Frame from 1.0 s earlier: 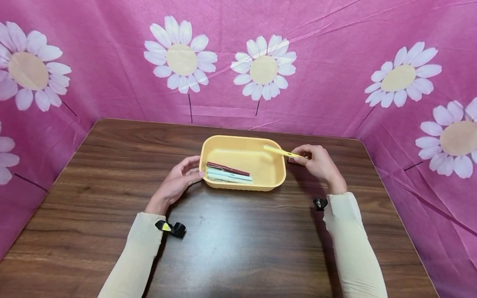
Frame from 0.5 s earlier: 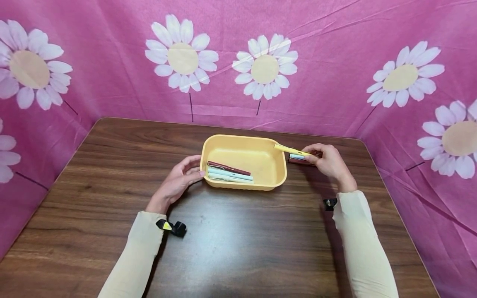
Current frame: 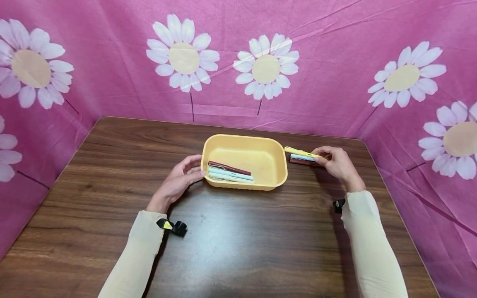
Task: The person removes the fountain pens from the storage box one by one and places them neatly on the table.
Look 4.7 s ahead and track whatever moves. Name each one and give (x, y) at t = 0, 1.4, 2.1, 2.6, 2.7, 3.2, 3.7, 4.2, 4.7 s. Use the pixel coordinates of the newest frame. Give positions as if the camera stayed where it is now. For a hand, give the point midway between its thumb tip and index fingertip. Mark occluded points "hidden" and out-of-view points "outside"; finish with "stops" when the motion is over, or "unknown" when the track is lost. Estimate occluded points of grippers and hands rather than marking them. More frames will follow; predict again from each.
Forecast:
right hand: (321, 156) (324, 157) (325, 158) (325, 157) (325, 157) (324, 154) (316, 147) (300, 144) (279, 147)

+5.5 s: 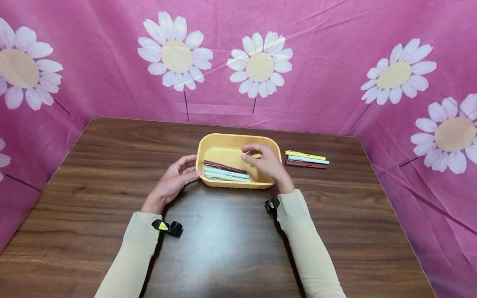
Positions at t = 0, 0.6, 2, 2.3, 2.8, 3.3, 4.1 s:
dark red fountain pen: (225, 167) (225, 167) (227, 164) (226, 161) (234, 151) (248, 146) (265, 149)
right hand: (247, 154) (239, 160) (243, 169) (242, 166) (252, 157) (266, 152) (284, 156)

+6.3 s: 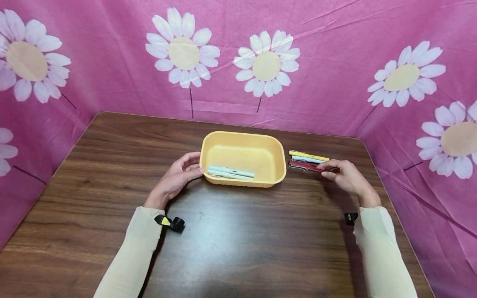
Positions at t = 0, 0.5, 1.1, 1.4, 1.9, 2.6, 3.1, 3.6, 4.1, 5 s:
dark red fountain pen: (308, 167) (308, 169) (307, 169) (307, 169) (320, 174) stops
right hand: (327, 172) (328, 174) (328, 174) (328, 174) (326, 167) (307, 155) (286, 153) (270, 154) (258, 157) (245, 169)

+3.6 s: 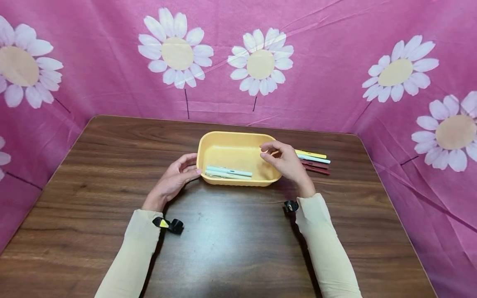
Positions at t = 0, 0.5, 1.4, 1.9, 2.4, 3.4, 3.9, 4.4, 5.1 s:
light blue fountain pen: (229, 171) (229, 171) (229, 171) (227, 169) (227, 169) (237, 159) (244, 158) (256, 158) (273, 159)
right hand: (266, 152) (254, 156) (241, 168) (241, 174) (241, 173) (253, 163) (262, 162) (274, 163) (290, 165)

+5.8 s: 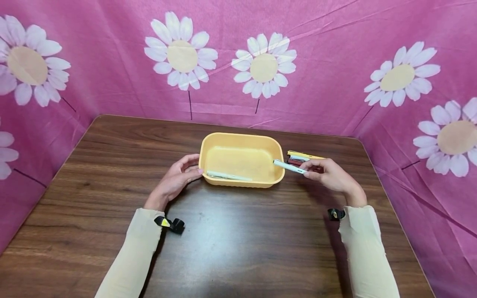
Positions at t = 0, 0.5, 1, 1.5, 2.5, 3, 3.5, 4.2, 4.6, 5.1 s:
light blue fountain pen: (291, 168) (303, 171) (308, 175) stops
right hand: (308, 174) (320, 177) (324, 180) (324, 180) (324, 171) (318, 159) (293, 154) (258, 158) (245, 163) (238, 166)

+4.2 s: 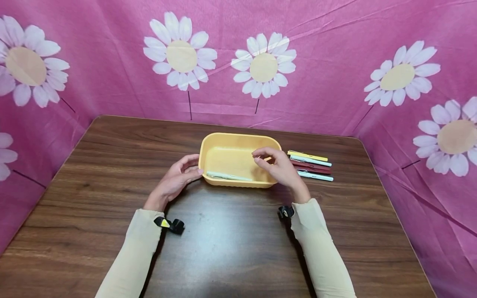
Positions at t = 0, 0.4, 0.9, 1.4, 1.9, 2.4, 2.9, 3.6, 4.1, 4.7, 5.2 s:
pale green fountain pen: (229, 176) (229, 176) (229, 176) (226, 175) (228, 174) (230, 167) (238, 163) (253, 160) (269, 161) (284, 164) (293, 169)
right hand: (258, 158) (245, 163) (238, 166) (238, 176) (239, 177) (241, 170) (249, 167) (267, 166) (283, 166) (298, 169) (308, 174)

